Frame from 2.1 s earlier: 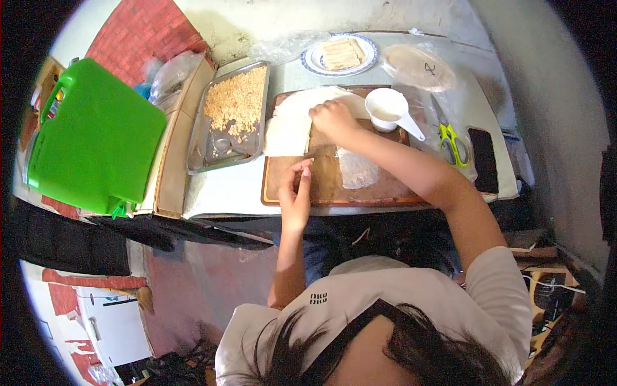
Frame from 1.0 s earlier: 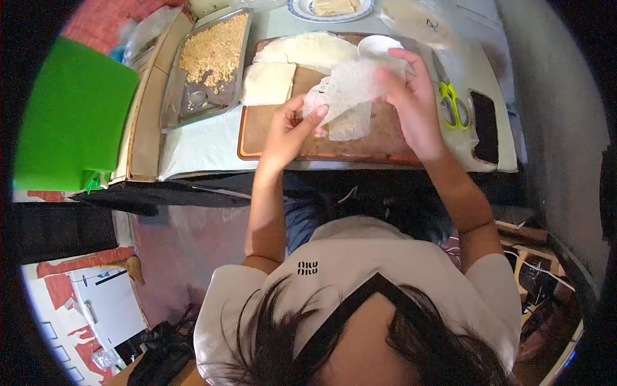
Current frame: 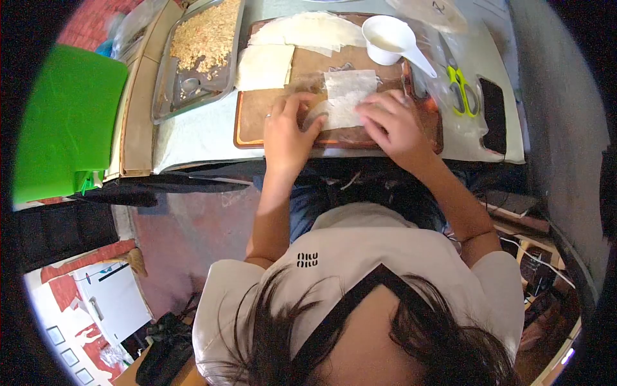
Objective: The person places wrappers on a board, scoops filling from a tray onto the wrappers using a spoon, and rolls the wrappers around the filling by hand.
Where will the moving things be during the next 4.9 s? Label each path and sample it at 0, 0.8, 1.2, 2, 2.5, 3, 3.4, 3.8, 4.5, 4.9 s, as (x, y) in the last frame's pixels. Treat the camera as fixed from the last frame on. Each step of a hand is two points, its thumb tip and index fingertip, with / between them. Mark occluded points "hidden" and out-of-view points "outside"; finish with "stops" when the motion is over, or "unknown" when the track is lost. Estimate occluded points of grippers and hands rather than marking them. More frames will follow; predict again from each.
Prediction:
half-moon translucent wrapper: (342, 115) (355, 114) stops
metal spoon: (198, 91) (197, 83) (170, 42) (205, 77) (212, 86) (227, 68) (325, 65) (395, 102) (418, 101) (417, 91)
portion of minced filling: hidden hidden hidden (222, 89) (218, 92) (223, 76) (296, 67) (364, 104) (356, 109) (354, 108)
left hand: (320, 120)/(311, 100) (175, 112)/(153, 114) (185, 109)/(159, 113) (186, 108)/(161, 113) (193, 108)/(176, 101) (233, 93)/(211, 70) (301, 94)/(279, 40) (371, 118)/(376, 100) (367, 126)/(365, 88) (366, 125)/(361, 86)
right hand: (368, 120)/(366, 113) (209, 82)/(212, 76) (194, 48)/(188, 43) (234, 50)/(215, 66) (234, 88)/(236, 81) (238, 58)/(242, 57) (352, 65)/(333, 60) (410, 103)/(400, 102) (442, 105)/(433, 100) (445, 94)/(434, 90)

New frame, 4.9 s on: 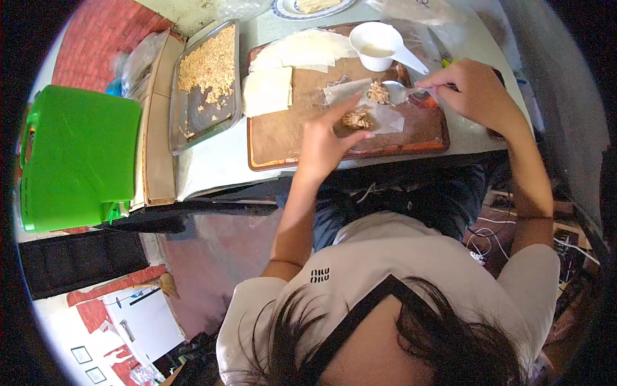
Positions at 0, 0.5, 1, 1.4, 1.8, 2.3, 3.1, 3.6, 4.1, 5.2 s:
metal spoon: (408, 92) (382, 66) (234, 106) (237, 112) stops
left hand: (369, 134)/(357, 96) (370, 130)/(347, 85) (341, 144)/(329, 117) (329, 138)/(320, 115) (348, 138)/(318, 85) (349, 146)/(321, 98) (353, 132)/(350, 115) (348, 138)/(349, 123) (364, 136)/(356, 111) (353, 127)/(349, 105)
right hand: (438, 89)/(428, 88) (423, 68)/(409, 62) (255, 108)/(247, 101) (314, 93)/(292, 78) (352, 130)/(347, 98) (350, 137)/(337, 112) (366, 124)/(360, 108) (369, 129)/(362, 114) (374, 128)/(366, 94) (371, 119)/(363, 103)

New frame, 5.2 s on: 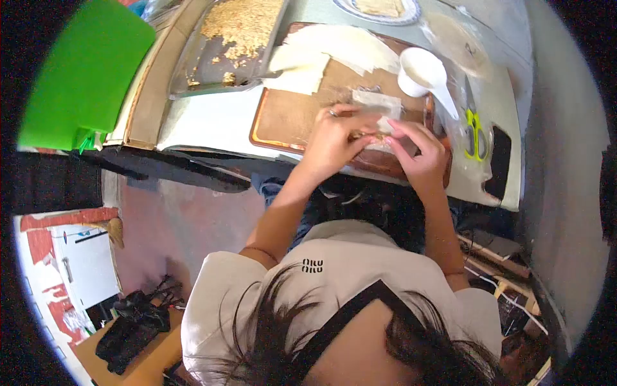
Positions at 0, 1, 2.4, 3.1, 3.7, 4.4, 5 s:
left hand: (371, 139)/(376, 117) (227, 65)/(228, 59) (224, 60)/(231, 55) (228, 75)/(226, 70) (226, 77)/(226, 70) (217, 65)/(217, 60) (366, 122)/(377, 104)
right hand: (392, 139)/(392, 121) (403, 130)/(399, 119) stops

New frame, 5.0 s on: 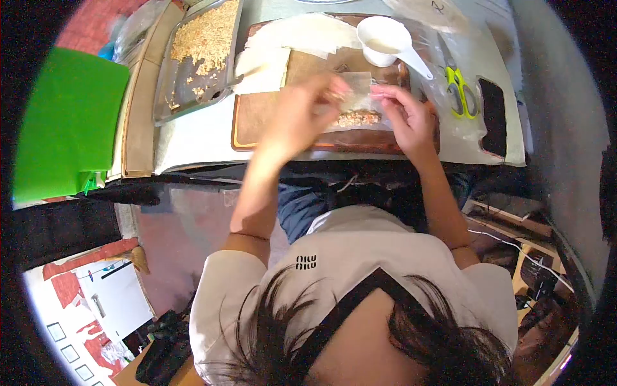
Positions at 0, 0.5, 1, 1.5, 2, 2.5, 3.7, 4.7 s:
half-moon translucent wrapper: (354, 118) (354, 118) (354, 118) (349, 116) (348, 116) (353, 118) (344, 118) (340, 122)
portion of minced filling: (357, 119) (344, 118) (354, 118) (352, 117) (352, 117) (358, 118) (346, 121) hidden
left hand: (331, 103)/(337, 82) (346, 124)/(343, 95) (338, 127)/(336, 116) (299, 128)/(292, 120) (311, 129)/(300, 131) (346, 125)/(337, 119) (334, 132)/(333, 122) (332, 144)/(336, 124)
right hand: (384, 101)/(375, 90) (365, 117)/(358, 105) (370, 127)/(364, 107) (399, 121)/(404, 116) (399, 125)/(408, 124) (385, 117)/(392, 116) (356, 141)/(350, 122) (355, 149)/(346, 119)

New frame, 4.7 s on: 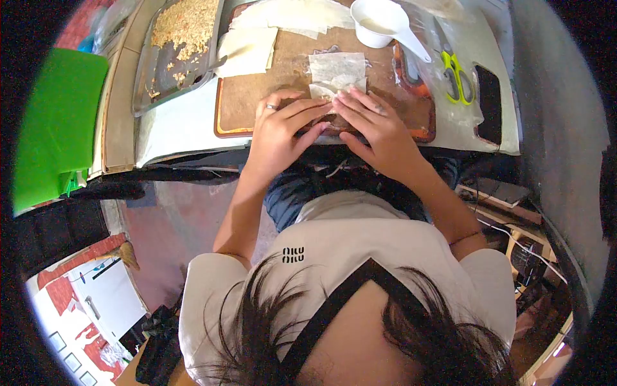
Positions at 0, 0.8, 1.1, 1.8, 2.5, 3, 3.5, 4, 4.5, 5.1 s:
half-moon translucent wrapper: (333, 104) (339, 103) (339, 103) (341, 101) (344, 101) (347, 103) (336, 102) stops
left hand: (323, 128)/(327, 107) (319, 123)/(332, 112) (324, 118)/(331, 107) (315, 121)/(322, 105) (335, 123)/(339, 107) (334, 123)/(343, 104) (333, 124)/(340, 100) (333, 104)/(340, 91) (334, 104)/(337, 92) (327, 107)/(331, 98)
right hand: (348, 134)/(338, 102) (351, 122)/(341, 91) (351, 115)/(340, 95) (376, 122)/(367, 104) (353, 127)/(358, 93) (382, 118)/(368, 106) (362, 104)/(355, 96) (363, 96)/(357, 86) (364, 110)/(346, 95) (356, 105)/(347, 98)

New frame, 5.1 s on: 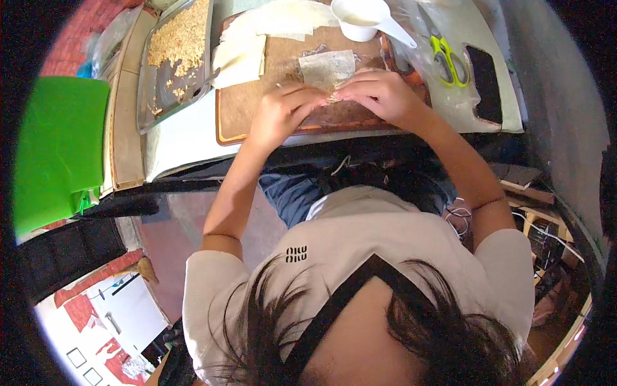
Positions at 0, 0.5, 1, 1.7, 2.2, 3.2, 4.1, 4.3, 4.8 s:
half-moon translucent wrapper: (331, 96) (330, 91) (331, 87) (327, 89) (328, 87) (330, 79) stops
left hand: (321, 105)/(324, 96) (316, 92)/(320, 86) (321, 85)/(313, 81) (317, 93)/(315, 81) (322, 96)/(318, 83) (320, 75)/(314, 77) (310, 70)/(303, 73) stops
right hand: (348, 99)/(339, 94) (345, 87)/(340, 83) (343, 80)/(334, 73) (342, 94)/(333, 84) (341, 90)/(332, 81) (344, 80)/(341, 69) (342, 67)/(346, 63) stops

